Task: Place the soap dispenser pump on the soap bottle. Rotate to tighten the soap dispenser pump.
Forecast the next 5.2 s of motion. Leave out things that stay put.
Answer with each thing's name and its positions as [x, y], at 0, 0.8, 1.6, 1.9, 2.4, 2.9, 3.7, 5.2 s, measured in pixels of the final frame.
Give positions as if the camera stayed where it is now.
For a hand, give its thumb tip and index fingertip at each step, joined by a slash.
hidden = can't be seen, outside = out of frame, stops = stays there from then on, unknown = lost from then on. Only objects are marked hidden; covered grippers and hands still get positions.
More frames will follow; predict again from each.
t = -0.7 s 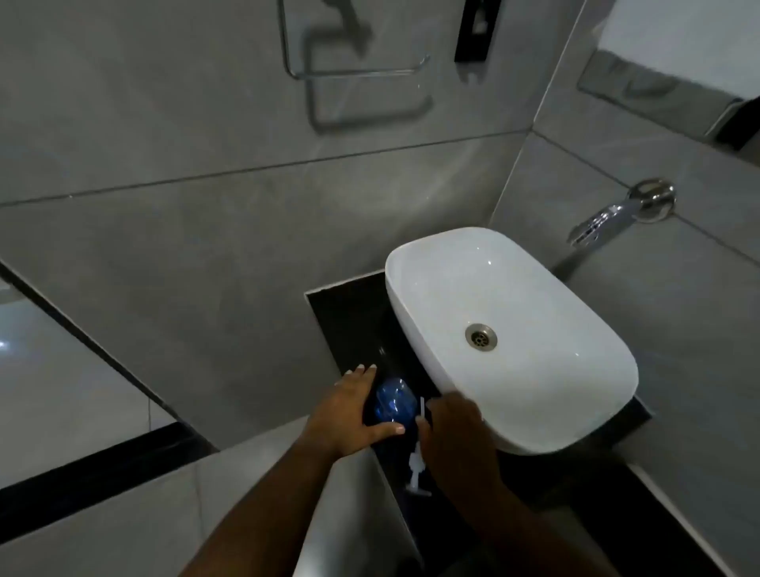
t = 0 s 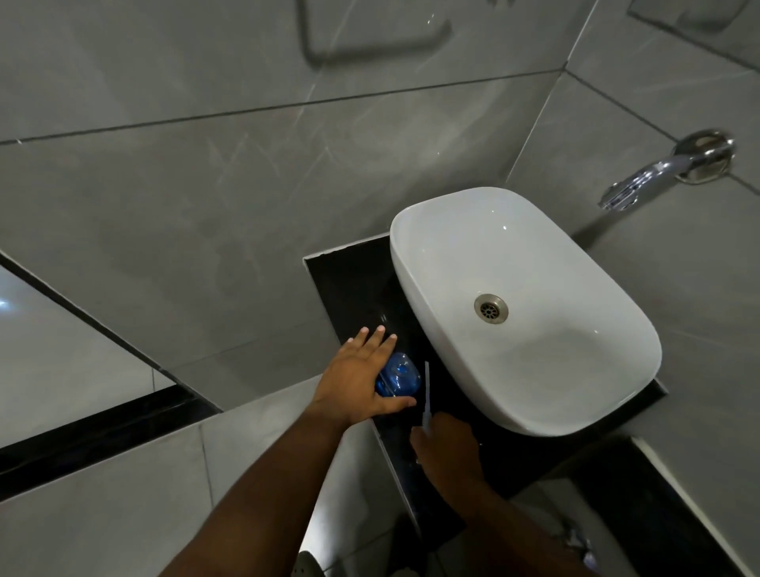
white soap dispenser pump: [426, 422] [458, 353] [406, 354] [406, 363] stops
right hand: [415, 427]/[423, 437] [449, 359]/[442, 342] [399, 360]/[403, 337] [396, 371]/[406, 349] [389, 369]/[406, 354] [389, 374]/[397, 340] [395, 379]/[395, 346] [399, 377]/[398, 349]

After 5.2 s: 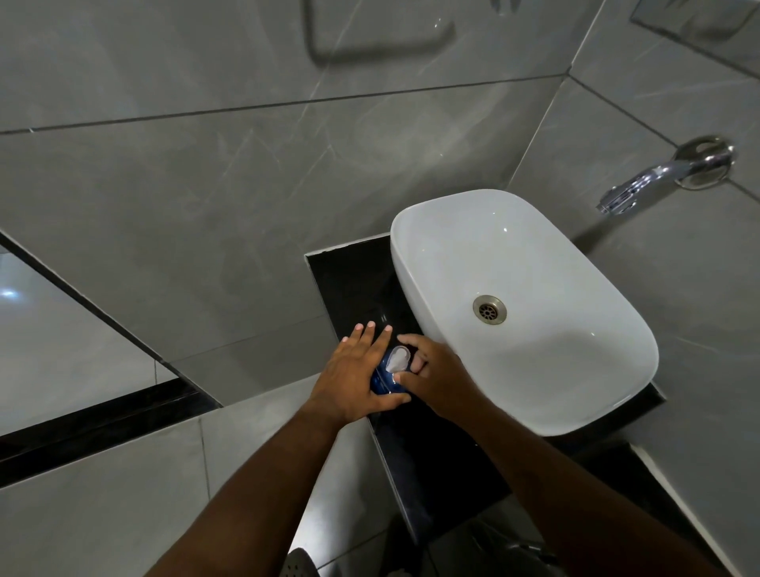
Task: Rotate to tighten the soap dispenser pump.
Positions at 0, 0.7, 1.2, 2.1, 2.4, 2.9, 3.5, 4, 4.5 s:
white soap dispenser pump: [399, 359] [397, 355] [398, 357] [398, 355] [399, 353] [399, 352] [399, 358] [399, 357] [362, 288]
blue soap bottle: [388, 376] [389, 376] [390, 377] [390, 375] [389, 375] [391, 373] [395, 374] [393, 372] [358, 306]
left hand: [408, 394]/[386, 325] [408, 394]/[387, 326] [408, 394]/[387, 327] [410, 393]/[390, 327] [410, 392]/[393, 326] [411, 391]/[399, 336] [409, 393]/[399, 330] [407, 387]/[388, 350] [370, 322]/[356, 293]
right hand: [394, 373]/[394, 346] [394, 371]/[401, 353] [390, 372]/[394, 349] [391, 365]/[397, 360] [391, 362]/[396, 357] [390, 364]/[397, 334] [411, 354]/[400, 344] [395, 376]/[404, 354] [357, 307]/[364, 293]

